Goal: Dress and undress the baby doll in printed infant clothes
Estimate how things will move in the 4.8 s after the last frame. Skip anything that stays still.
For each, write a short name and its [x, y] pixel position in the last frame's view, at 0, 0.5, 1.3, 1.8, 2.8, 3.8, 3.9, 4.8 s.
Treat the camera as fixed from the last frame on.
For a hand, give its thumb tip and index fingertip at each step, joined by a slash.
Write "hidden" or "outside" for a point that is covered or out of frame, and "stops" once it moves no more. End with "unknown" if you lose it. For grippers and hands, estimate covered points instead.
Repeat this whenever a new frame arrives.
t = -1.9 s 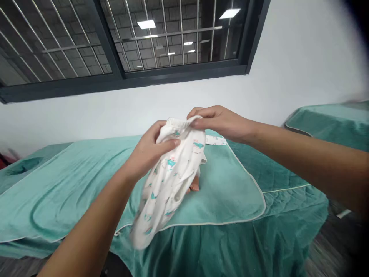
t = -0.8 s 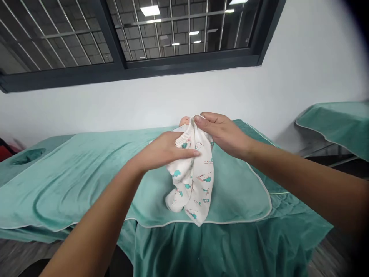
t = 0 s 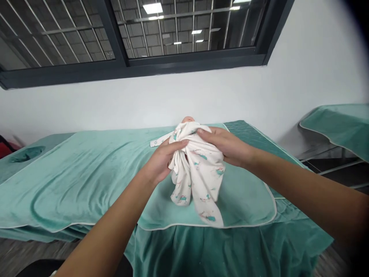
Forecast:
white printed baby pants: [196, 169] [194, 171] [193, 162] [190, 162] [192, 174] [199, 201] [200, 201] [201, 180]
baby doll: [188, 121] [188, 121] [188, 121] [188, 121] [188, 121] [188, 121] [188, 121] [193, 147]
left hand: [191, 143]/[196, 140] [197, 156]/[202, 150] [184, 144]/[191, 136] [190, 145]/[196, 144] [205, 151]/[203, 154] [205, 186]/[206, 183] [206, 185]/[207, 182] [199, 169]/[199, 163]

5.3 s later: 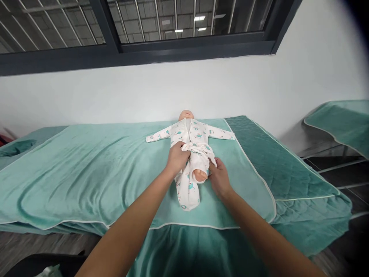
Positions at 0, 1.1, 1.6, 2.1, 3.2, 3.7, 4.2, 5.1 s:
white printed baby pants: [193, 169] [183, 168] [186, 166] [184, 164] [201, 177] [196, 186] [197, 178] [191, 175]
left hand: [187, 153]/[188, 149] [172, 148]/[174, 150] [178, 153]/[177, 148] [173, 147]/[175, 147] [196, 178]/[200, 177] [187, 194]/[188, 198] [188, 185]/[186, 181] [171, 158]/[172, 156]
right hand: [208, 159]/[207, 158] [176, 152]/[175, 153] [180, 143]/[179, 145] [179, 149]/[176, 150] [189, 166]/[186, 166] [194, 167]/[193, 169] [194, 164]/[193, 166] [190, 164]/[186, 163]

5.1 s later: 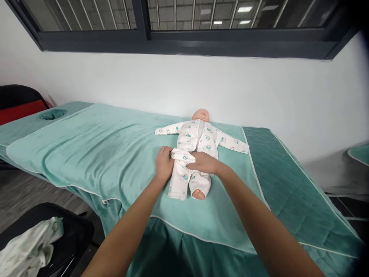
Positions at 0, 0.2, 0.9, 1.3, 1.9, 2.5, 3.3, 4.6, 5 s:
left hand: [172, 155]/[174, 153] [173, 152]/[175, 149] [171, 154]/[175, 151] [174, 142]/[175, 144] [181, 145]/[182, 143] [180, 143]/[178, 145] [172, 136]/[169, 135] [170, 147]/[173, 147] [172, 145]/[172, 152]
right hand: [188, 166]/[186, 164] [189, 159]/[187, 159] [194, 160]/[190, 157] [201, 151]/[205, 149] [209, 147]/[209, 150] [211, 146]/[210, 144] [215, 146]/[216, 151] [216, 166]/[215, 163] [208, 163]/[208, 167]

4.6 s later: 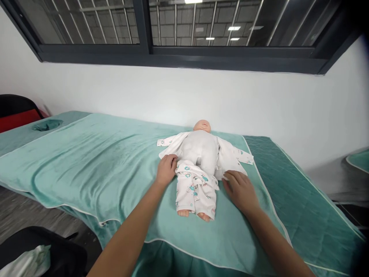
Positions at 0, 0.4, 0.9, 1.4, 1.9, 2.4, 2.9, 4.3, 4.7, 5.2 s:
left hand: [175, 160]/[178, 159] [177, 158]/[177, 165] [180, 159]/[179, 163] [177, 161]/[180, 163] [180, 166]/[182, 164] [180, 170]/[184, 168] [182, 174]/[182, 172] [180, 159]/[177, 162] [179, 156]/[176, 159] [181, 157]/[180, 158]
right hand: [225, 180]/[223, 176] [215, 176]/[216, 180] [218, 178]/[217, 181] [213, 182]/[218, 183] [211, 184]/[217, 185] [211, 183]/[218, 183] [217, 172]/[221, 177] [213, 160]/[218, 163] [211, 152]/[214, 157] [213, 165]/[212, 163]

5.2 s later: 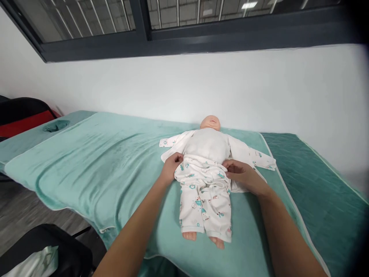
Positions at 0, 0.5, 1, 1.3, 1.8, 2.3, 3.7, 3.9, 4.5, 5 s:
white printed baby pants: [205, 195] [208, 194] [205, 190] [204, 189] [204, 189] [206, 189] [210, 187] [210, 187] [214, 186] [213, 186]
baby doll: [206, 159] [206, 159] [206, 159] [206, 159] [206, 159] [206, 159] [211, 153] stops
left hand: [185, 160]/[184, 161] [202, 164]/[198, 159] [192, 142]/[189, 145] [189, 145]/[187, 148] [190, 149]/[189, 154] [190, 151]/[191, 154] [196, 147]/[201, 148] [197, 148]/[201, 149] [200, 151]/[203, 148] [201, 150]/[203, 147]
right hand: [224, 172]/[223, 169] [225, 160]/[225, 161] [224, 160]/[225, 161] [222, 168]/[225, 168] [223, 171]/[225, 174] [227, 162]/[231, 167] [226, 168]/[220, 161] [225, 169]/[220, 166] [227, 161]/[225, 160] [225, 160]/[229, 156]

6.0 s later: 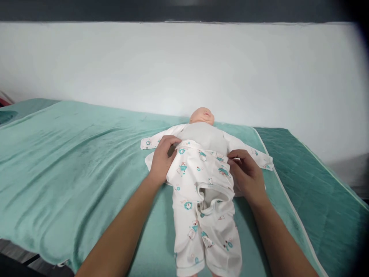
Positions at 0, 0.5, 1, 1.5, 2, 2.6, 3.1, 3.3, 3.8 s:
left hand: [180, 149]/[182, 143] [181, 143]/[185, 143] [183, 140]/[182, 144] [191, 145]/[185, 143] [182, 138]/[177, 143] [179, 140]/[176, 145] [180, 144]/[179, 148] [179, 150]/[179, 148] [178, 156]/[179, 150]
right hand: [229, 162]/[230, 158] [221, 162]/[226, 166] [221, 145]/[223, 150] [221, 146]/[224, 150] [220, 146]/[222, 149] [223, 150]/[224, 149] [222, 150]/[225, 151] [224, 149]/[227, 149] [222, 150]/[222, 149]

